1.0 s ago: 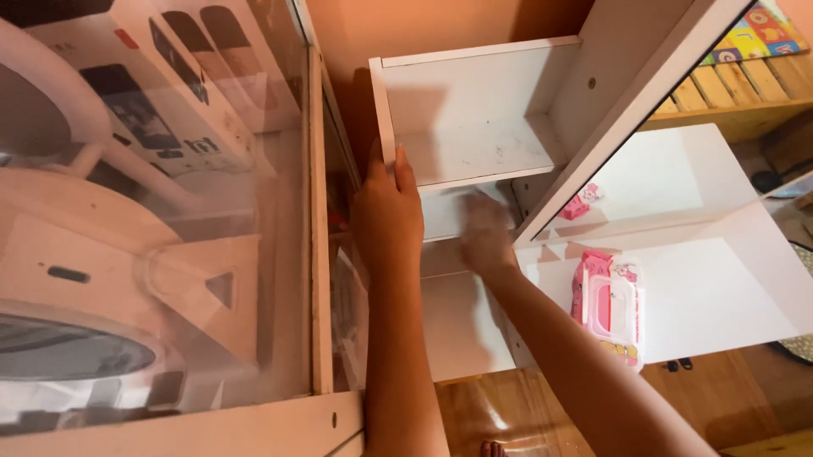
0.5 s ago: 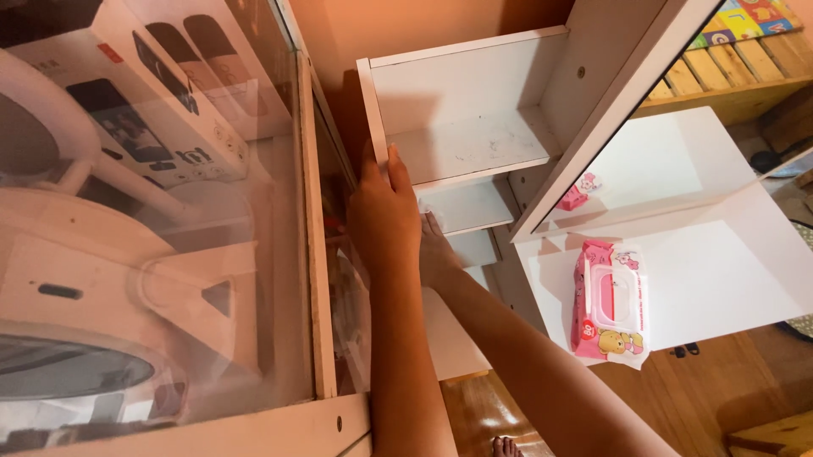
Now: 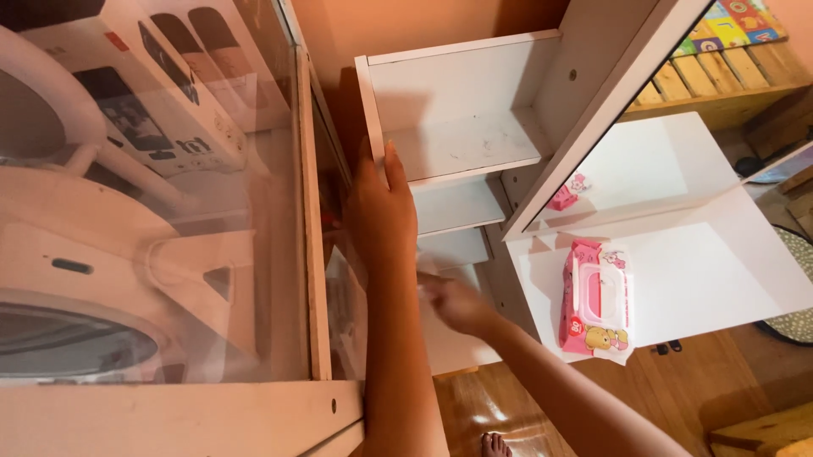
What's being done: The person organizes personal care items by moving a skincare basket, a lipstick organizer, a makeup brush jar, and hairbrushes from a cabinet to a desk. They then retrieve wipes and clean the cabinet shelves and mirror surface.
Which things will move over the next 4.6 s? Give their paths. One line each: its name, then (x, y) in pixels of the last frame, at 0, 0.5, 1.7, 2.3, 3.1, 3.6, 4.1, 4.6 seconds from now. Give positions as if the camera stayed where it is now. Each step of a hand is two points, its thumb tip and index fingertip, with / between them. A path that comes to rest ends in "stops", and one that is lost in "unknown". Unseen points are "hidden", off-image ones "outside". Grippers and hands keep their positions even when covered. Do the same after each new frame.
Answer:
white wet wipe: (429, 268) (477, 293) (437, 258) (423, 208) (399, 208) (409, 231) (448, 195) (445, 250)
left hand: (388, 145)/(370, 147) (424, 296)/(452, 286) (442, 271)/(439, 259) (394, 221)/(377, 219) (399, 221)/(392, 223) (395, 222)/(390, 224) (394, 217)/(386, 230) (377, 223)/(369, 218)
right hand: (425, 290)/(409, 283) (503, 287)/(475, 271) (459, 268)/(453, 268) (421, 228)/(423, 212) (399, 236)/(391, 213) (407, 253)/(403, 247) (427, 216)/(446, 195) (453, 272)/(443, 252)

